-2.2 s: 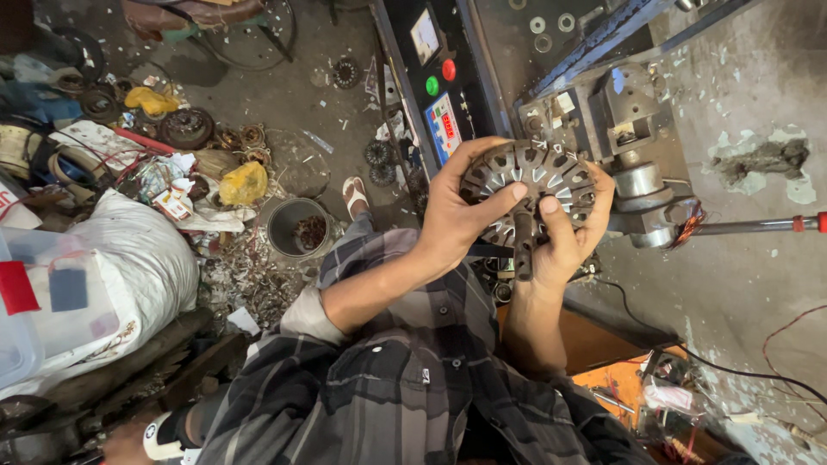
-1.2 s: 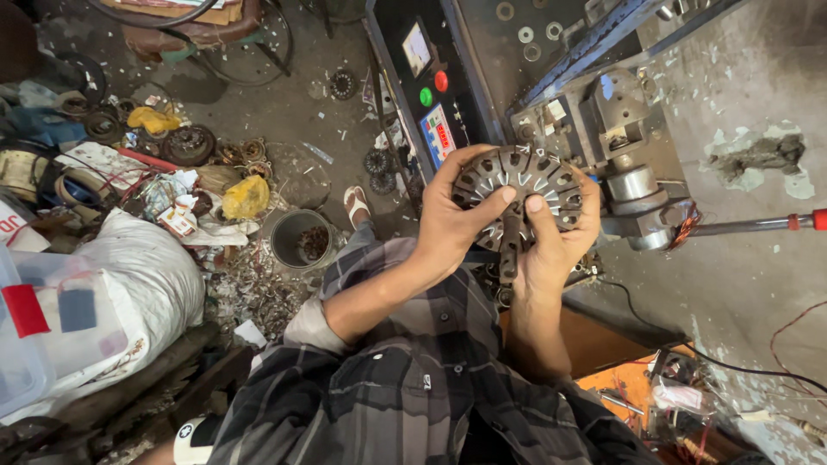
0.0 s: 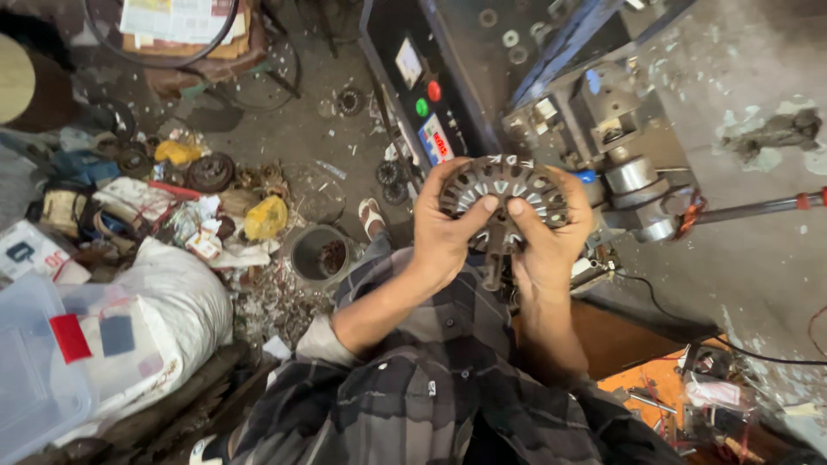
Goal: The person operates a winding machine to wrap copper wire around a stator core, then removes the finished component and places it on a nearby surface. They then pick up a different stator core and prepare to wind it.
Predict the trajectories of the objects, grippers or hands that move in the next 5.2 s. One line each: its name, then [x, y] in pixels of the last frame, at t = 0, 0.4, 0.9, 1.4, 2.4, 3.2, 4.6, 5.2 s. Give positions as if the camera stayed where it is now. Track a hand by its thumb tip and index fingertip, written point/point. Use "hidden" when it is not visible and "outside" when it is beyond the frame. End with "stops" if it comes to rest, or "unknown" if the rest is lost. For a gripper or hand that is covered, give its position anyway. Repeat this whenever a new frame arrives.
round slotted metal stator core with shaft: [503, 203] [469, 196] [522, 193] [539, 184] [626, 145] [652, 91] [701, 78] [709, 60]
left hand: [494, 200]/[473, 165] [456, 186]/[440, 153] [511, 176]/[504, 143] [530, 166]/[524, 135] [619, 150]/[618, 103] [648, 99]/[642, 50] [640, 47]/[668, 25] [643, 39]/[670, 34]
right hand: [510, 200]/[538, 170] [589, 140]/[603, 105] outside outside [647, 208]/[654, 186] [663, 166]/[665, 179] [702, 60]/[749, 29] [703, 23]/outside

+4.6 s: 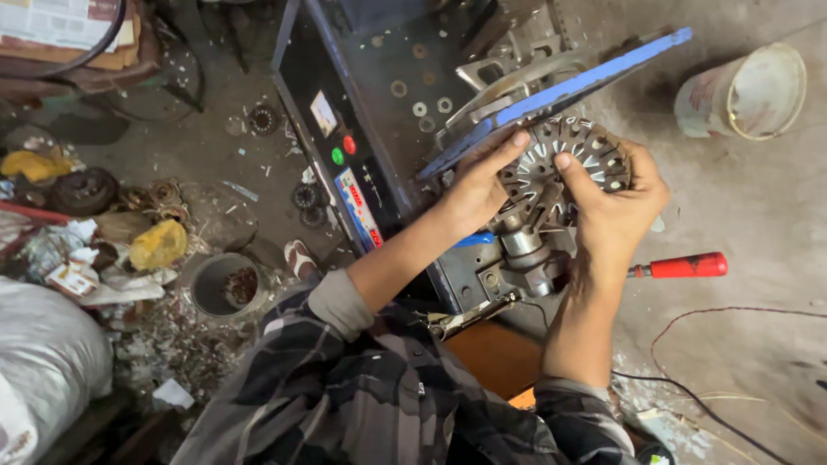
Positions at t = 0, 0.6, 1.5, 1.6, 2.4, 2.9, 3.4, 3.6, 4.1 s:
round slotted metal stator core with shaft: [563, 171] [569, 155] [573, 140] [570, 139] [572, 138] [574, 141] [586, 129] stops
left hand: [520, 139]/[540, 123] [523, 126]/[543, 123] [520, 126]/[539, 120] [521, 117]/[541, 114] [360, 223]/[351, 182] [344, 207]/[341, 179] [524, 148]/[546, 125] [549, 116]/[568, 103] [550, 125]/[564, 110]
right hand: [563, 158]/[594, 138] [562, 133]/[591, 113] [553, 123]/[588, 100] [553, 121]/[590, 99] [569, 111]/[585, 123] [559, 124]/[597, 98] [561, 111]/[600, 81] [563, 111]/[599, 78] [567, 120]/[600, 92]

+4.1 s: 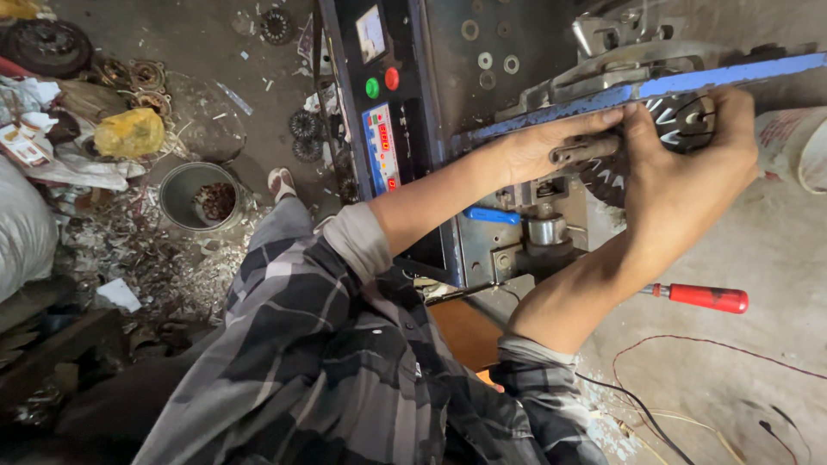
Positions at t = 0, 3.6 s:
left hand: [607, 120]/[623, 108] [599, 168]/[605, 168]
right hand: [637, 118]/[685, 98] [652, 141]/[682, 124]

